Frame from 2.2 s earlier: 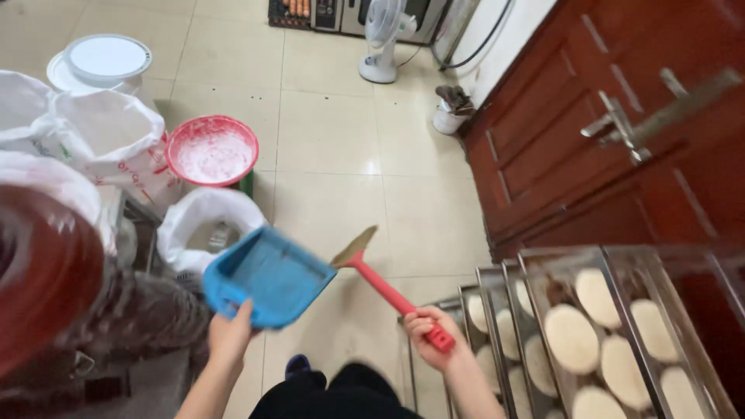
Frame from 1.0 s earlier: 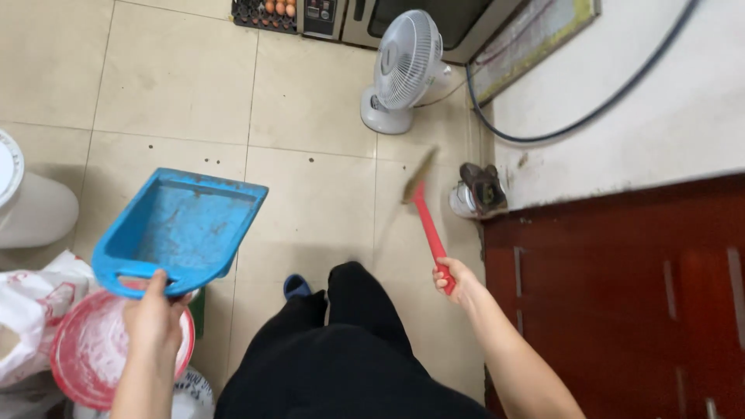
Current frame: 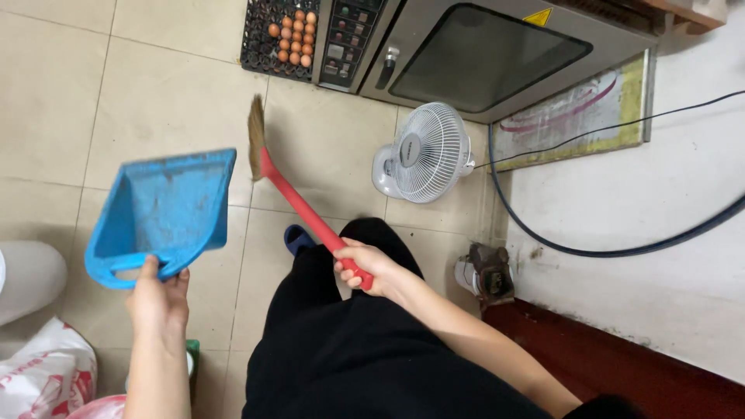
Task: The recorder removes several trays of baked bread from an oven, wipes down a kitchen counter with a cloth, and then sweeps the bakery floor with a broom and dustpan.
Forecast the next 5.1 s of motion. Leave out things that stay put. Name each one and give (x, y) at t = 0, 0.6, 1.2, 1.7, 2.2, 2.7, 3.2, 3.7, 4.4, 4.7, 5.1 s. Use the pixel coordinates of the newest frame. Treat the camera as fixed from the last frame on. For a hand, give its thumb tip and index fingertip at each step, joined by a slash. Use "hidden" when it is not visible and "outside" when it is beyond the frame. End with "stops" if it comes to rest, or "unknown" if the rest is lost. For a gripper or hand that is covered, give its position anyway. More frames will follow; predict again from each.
blue plastic dustpan: (163, 215) (139, 240) (142, 327) (120, 249) (172, 245) (233, 289) (382, 302) (197, 246) (104, 314) outside outside
straw broom with red handle: (291, 196) (317, 167) (222, 157) (311, 124) (145, 53) (197, 157) (314, 218) (45, 6) (29, 199) outside outside
left hand: (152, 260)/(155, 257) (136, 279)/(138, 276) (156, 358)/(150, 358) (139, 282)/(143, 283) (201, 258)/(201, 261) (279, 287)/(276, 291) (409, 285)/(409, 286) (247, 240)/(245, 237) (142, 295)/(148, 292) outside/(11, 233) outside
right hand: (338, 254)/(333, 240) (353, 221)/(354, 211) (274, 177)/(282, 183) (317, 128)/(319, 129) (191, 45)/(200, 44) (267, 124)/(275, 125) (319, 168)/(317, 166) outside (59, 133)/(63, 127) outside outside

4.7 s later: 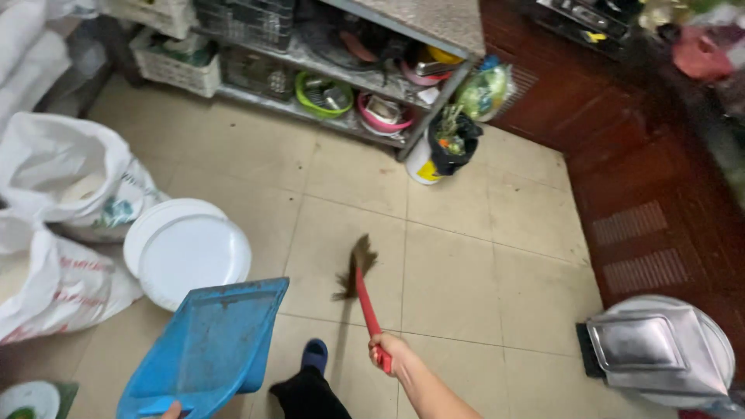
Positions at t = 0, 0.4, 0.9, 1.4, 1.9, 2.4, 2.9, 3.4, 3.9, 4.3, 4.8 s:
blue plastic dustpan: (209, 347) (234, 235) (133, 153) (71, 79) (32, 48) outside outside outside outside outside outside
straw broom with red handle: (364, 298) (305, 275) (407, 198) (235, 139) (294, 78) (92, 45) (94, 32) (184, 43) (101, 37) (223, 56) (229, 53)
left hand: (182, 367)/(196, 376) (214, 262)/(222, 269) (123, 189)/(122, 188) (56, 110)/(61, 113) (44, 78)/(48, 82) outside outside outside outside outside outside
right hand: (368, 342)/(372, 342) (338, 306)/(338, 304) (414, 230)/(416, 230) (282, 157)/(284, 160) (318, 92)/(320, 95) (142, 61)/(148, 63) (141, 44)/(138, 47) (206, 56)/(208, 58) (132, 54)/(138, 56) (245, 75)/(247, 78) (247, 76)/(249, 82)

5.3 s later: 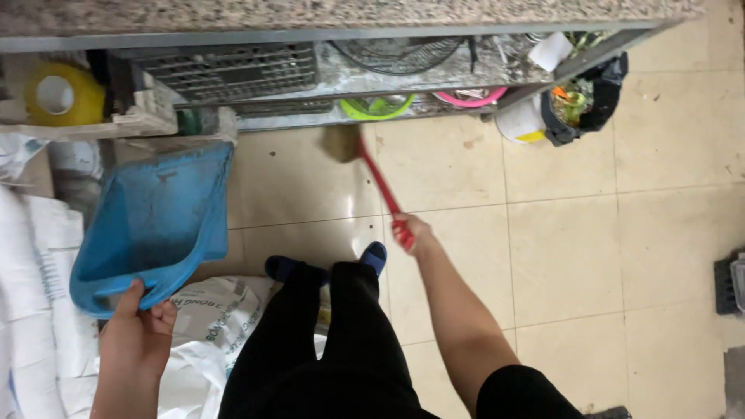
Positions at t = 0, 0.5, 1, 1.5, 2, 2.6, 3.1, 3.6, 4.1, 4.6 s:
blue plastic dustpan: (156, 227) (251, 202) (278, 209) (217, 250) (232, 262) (232, 211) (349, 198) (514, 167) (559, 160) (648, 141)
straw broom with red handle: (375, 172) (448, 195) (484, 209) (292, 259) (443, 230) (419, 269) (477, 263) (648, 265) (579, 213) (658, 226)
left hand: (140, 282)/(141, 283) (229, 253)/(230, 251) (254, 258)/(253, 257) (199, 315)/(203, 317) (216, 321)/(217, 322) (207, 264)/(210, 262) (316, 255)/(321, 258) (479, 214)/(482, 214) (526, 197)/(527, 199) (618, 156)/(616, 157)
right hand: (394, 215)/(395, 220) (458, 243)/(457, 247) (475, 239)/(475, 243) (321, 308)/(328, 311) (477, 290)/(476, 291) (461, 349)/(454, 333) (515, 325)/(512, 324) (634, 325)/(631, 315) (580, 261)/(580, 263) (634, 282)/(630, 278)

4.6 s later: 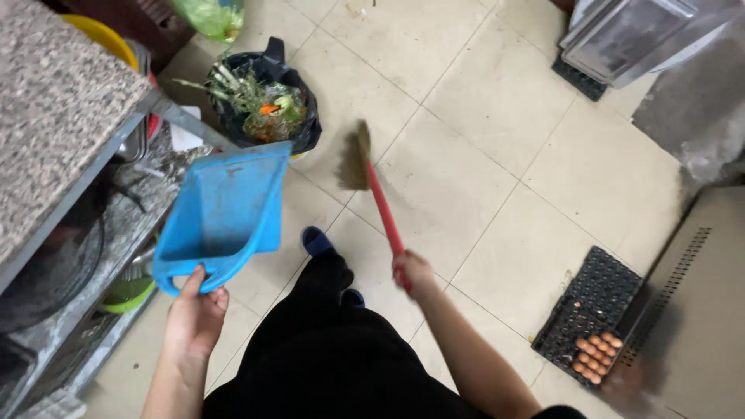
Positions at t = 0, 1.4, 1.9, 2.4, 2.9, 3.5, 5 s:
blue plastic dustpan: (223, 215) outside outside outside outside outside outside
straw broom with red handle: (377, 194) (388, 44) (360, 15) outside outside outside outside
left hand: (198, 269)/(200, 267) (171, 31)/(170, 28) outside outside outside outside outside
right hand: (397, 262)/(398, 255) (418, 101)/(417, 95) (391, 18)/(393, 25) outside outside outside outside

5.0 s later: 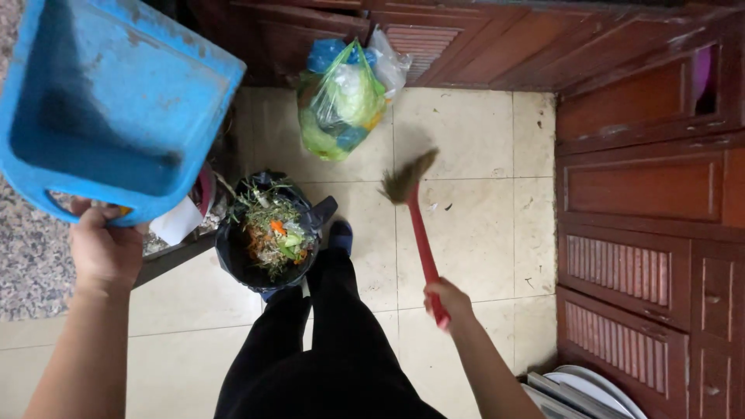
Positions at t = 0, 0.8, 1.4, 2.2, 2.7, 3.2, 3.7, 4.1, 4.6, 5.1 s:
blue plastic dustpan: (116, 105) (160, 100) outside (89, 136) (92, 109) (63, 101) (85, 108) (50, 94) (61, 174) (92, 202)
straw broom with red handle: (419, 229) (415, 213) (415, 222) (387, 216) (361, 214) (360, 262) (374, 259) (394, 254) (399, 262) (287, 280)
left hand: (115, 212)/(95, 188) (175, 213)/(149, 195) (172, 126)/(137, 85) (118, 245)/(85, 219) (84, 231)/(73, 197) (75, 228)/(68, 190) (81, 227)/(73, 187) (87, 220)/(62, 183) (98, 285)/(76, 256) (110, 322)/(93, 285)
right hand: (427, 288)/(427, 283) (439, 258)/(441, 264) (437, 269)/(439, 275) (403, 254)/(404, 257) (383, 246)/(385, 251) (374, 292)/(376, 297) (393, 281)/(392, 285) (410, 281)/(408, 285) (405, 286)/(403, 290) (324, 329)/(324, 328)

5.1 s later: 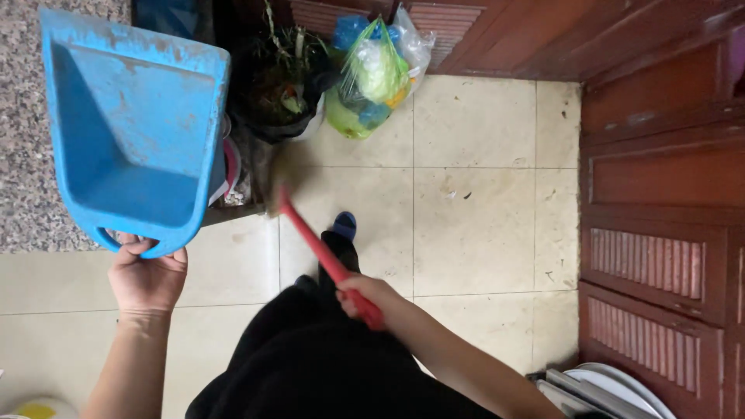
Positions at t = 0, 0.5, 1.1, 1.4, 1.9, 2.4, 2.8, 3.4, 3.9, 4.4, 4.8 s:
blue plastic dustpan: (136, 130) (133, 188) (157, 214) (184, 203) (245, 215) (227, 179) (238, 143) (328, 138) (385, 92) (424, 59) (464, 41)
straw broom with red handle: (307, 233) (296, 257) (305, 260) (332, 237) (432, 274) (366, 229) (472, 233) (451, 196) (521, 239) (468, 114) (537, 149)
left hand: (146, 244)/(133, 209) (138, 302)/(122, 265) (157, 321)/(141, 284) (166, 304)/(157, 266) (212, 294)/(209, 259) (204, 259)/(198, 226) (224, 226)/(214, 206) (299, 200)/(292, 187) (347, 143)/(343, 131) (378, 100)/(375, 87) (419, 72)/(420, 57)
right hand: (341, 282)/(341, 282) (319, 312)/(318, 301) (313, 315)/(315, 306) (352, 290)/(355, 291) (425, 326)/(425, 327) (382, 278)/(382, 283) (471, 277)/(470, 281) (457, 251)/(456, 254) (519, 300)/(512, 296) (470, 155)/(469, 158) (521, 190)/(519, 193)

